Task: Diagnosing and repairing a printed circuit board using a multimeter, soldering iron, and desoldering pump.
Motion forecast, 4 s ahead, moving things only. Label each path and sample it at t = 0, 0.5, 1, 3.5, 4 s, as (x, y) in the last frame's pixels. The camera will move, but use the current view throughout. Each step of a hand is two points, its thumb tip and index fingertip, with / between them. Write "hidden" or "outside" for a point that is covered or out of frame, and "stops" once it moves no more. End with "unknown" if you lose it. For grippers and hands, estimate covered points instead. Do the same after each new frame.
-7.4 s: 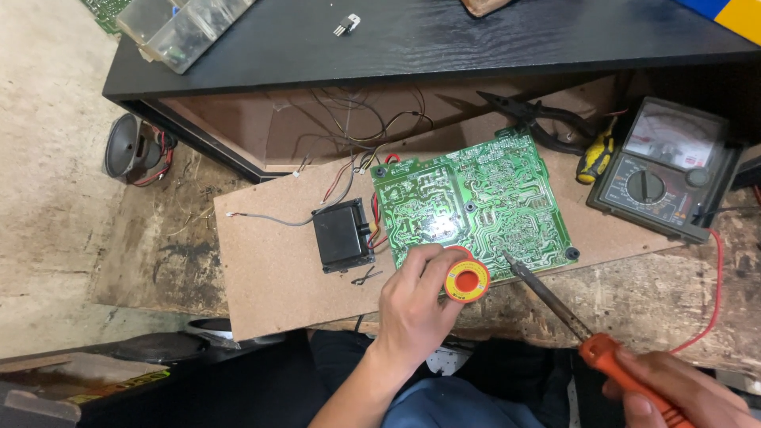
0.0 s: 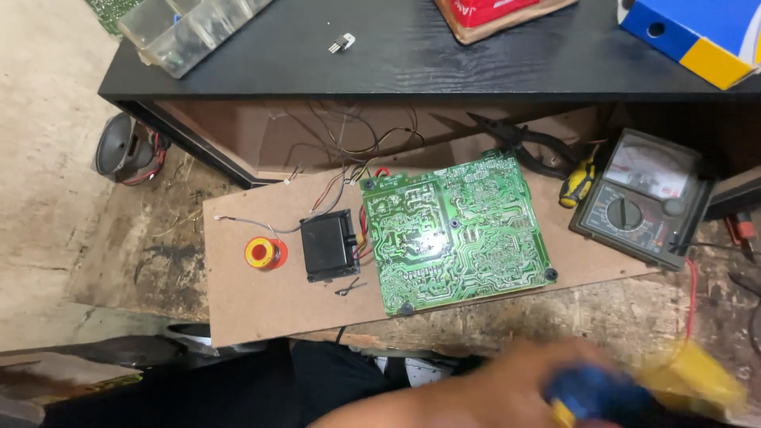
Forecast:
orange-handled soldering iron: hidden (615, 300) (605, 295) hidden (651, 235)
blue and yellow desoldering pump: (618, 392) (381, 127) (394, 129) (605, 327) (364, 177)
left hand: (585, 422)/(602, 368) (401, 139)/(412, 111) (423, 143)/(425, 117) (553, 375)/(548, 318) (389, 199)/(386, 152)

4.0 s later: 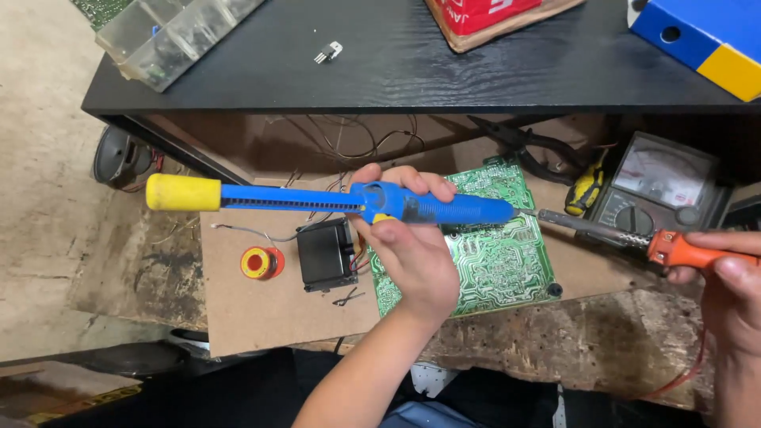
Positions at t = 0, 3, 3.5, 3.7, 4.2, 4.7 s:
right hand: (724, 259)/(698, 238) (743, 234)/outside unknown

